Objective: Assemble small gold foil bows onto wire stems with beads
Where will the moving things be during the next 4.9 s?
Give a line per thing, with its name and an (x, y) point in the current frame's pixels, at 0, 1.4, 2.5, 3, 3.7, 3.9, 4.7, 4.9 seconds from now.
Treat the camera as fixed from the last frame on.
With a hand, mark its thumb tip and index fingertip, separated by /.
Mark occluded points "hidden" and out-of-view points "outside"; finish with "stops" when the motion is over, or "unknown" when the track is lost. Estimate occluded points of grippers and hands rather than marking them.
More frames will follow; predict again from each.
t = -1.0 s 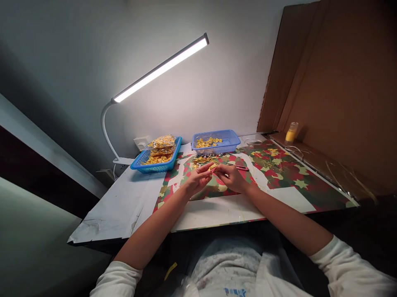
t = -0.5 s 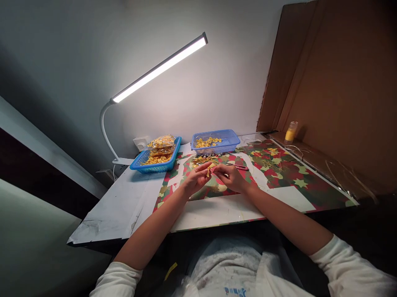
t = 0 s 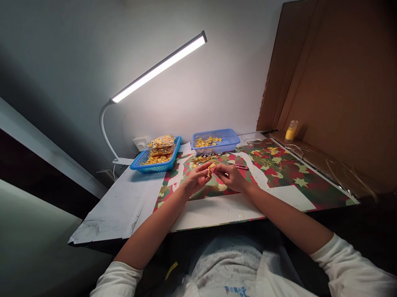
left hand: (209, 172)/(210, 163) (210, 172)/(211, 164) (212, 170)/(211, 163) (216, 175)/(218, 167) (216, 176)/(220, 167) (217, 179)/(219, 170) (194, 168)/(194, 161) (198, 171)/(198, 165)
right hand: (215, 173)/(215, 177) (215, 172)/(214, 176) (219, 165)/(218, 164) (215, 171)/(213, 174) (214, 172)/(213, 175) (218, 164)/(217, 167) (242, 143)/(243, 143) (232, 150)/(231, 151)

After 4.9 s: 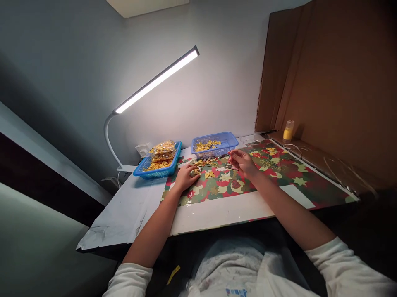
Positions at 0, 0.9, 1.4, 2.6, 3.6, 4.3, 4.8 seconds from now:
left hand: (199, 174)/(199, 169) (205, 170)/(203, 167) (211, 178)/(207, 172) (211, 174)/(212, 172) (210, 175)/(209, 172) (210, 174)/(207, 176) (214, 176)/(213, 176)
right hand: (229, 153)/(229, 154) (214, 174)/(215, 176) (211, 178)/(211, 181) (211, 176)/(211, 179) (218, 163)/(218, 165) (220, 153)/(223, 161) (212, 169)/(216, 176)

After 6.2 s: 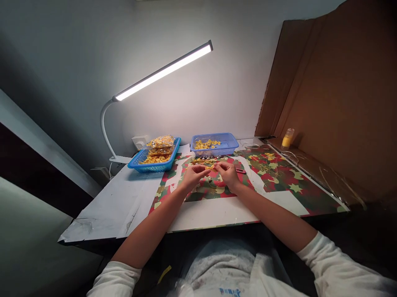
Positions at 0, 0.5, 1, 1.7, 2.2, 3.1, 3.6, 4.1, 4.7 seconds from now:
right hand: (214, 164)/(214, 169) (214, 171)/(217, 177) (213, 171)/(218, 177) (213, 171)/(218, 177) (213, 171)/(218, 177) (211, 172)/(216, 179) (210, 171)/(214, 178) (209, 172)/(212, 180) (209, 174)/(211, 169)

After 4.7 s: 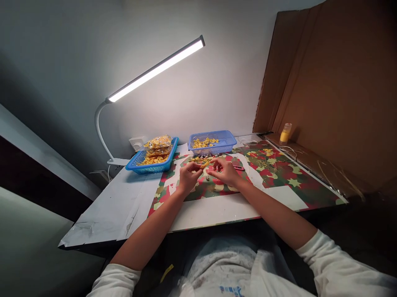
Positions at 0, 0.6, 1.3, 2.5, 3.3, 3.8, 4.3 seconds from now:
left hand: (203, 169)/(203, 169) (207, 173)/(207, 174) (206, 173)/(208, 176) (202, 170)/(201, 170) (209, 171)/(207, 171) (208, 169)/(206, 171) (206, 180)/(206, 178)
right hand: (207, 173)/(209, 167) (208, 169)/(210, 172) (210, 168)/(209, 172) (246, 135)/(249, 140) (208, 169)/(208, 163) (207, 172)/(208, 170) (238, 148)/(241, 146)

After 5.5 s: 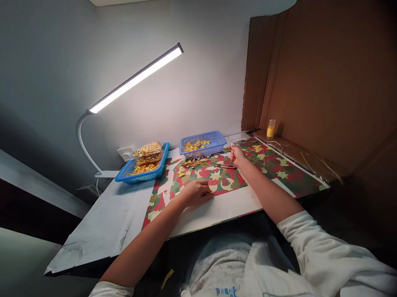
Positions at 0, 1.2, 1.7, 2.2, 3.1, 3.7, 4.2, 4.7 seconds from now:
left hand: (213, 195)/(211, 197) (225, 201)/(217, 202) (207, 175)/(204, 174) (184, 167)/(183, 167) (188, 176)/(189, 176) (193, 167)/(193, 169) (198, 169)/(197, 172) (198, 169)/(197, 170)
right hand: (228, 144)/(230, 147) (206, 147)/(205, 149) (201, 141)/(201, 144) (200, 157)/(196, 153) (198, 164)/(198, 168) (200, 168)/(200, 172) (198, 171)/(199, 167) (196, 169)/(202, 167)

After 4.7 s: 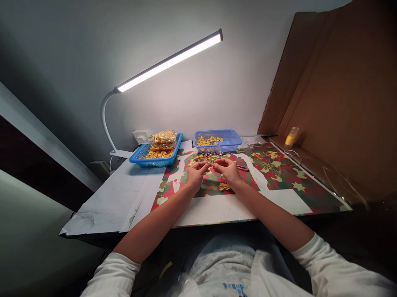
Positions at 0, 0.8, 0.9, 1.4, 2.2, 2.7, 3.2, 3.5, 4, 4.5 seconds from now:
thin gold wire stem: (210, 163) (211, 163) (211, 163) (212, 164) (213, 164) (211, 165) (212, 165) (212, 165) (215, 165) (224, 160)
left hand: (212, 164)/(209, 165) (210, 163)/(208, 160) (211, 163)/(209, 161) (212, 164)/(211, 164) (212, 168)/(212, 166) (212, 168)/(210, 168) (213, 168)/(211, 167) (213, 168)/(211, 167) (215, 176)/(213, 174) (227, 190)/(221, 186)
right hand: (211, 164)/(215, 163) (209, 165)/(212, 167) (210, 165)/(211, 168) (212, 163)/(211, 166) (213, 165)/(216, 171) (212, 165)/(217, 171) (212, 165)/(217, 170) (213, 164)/(218, 171) (217, 165)/(216, 168) (226, 159)/(223, 161)

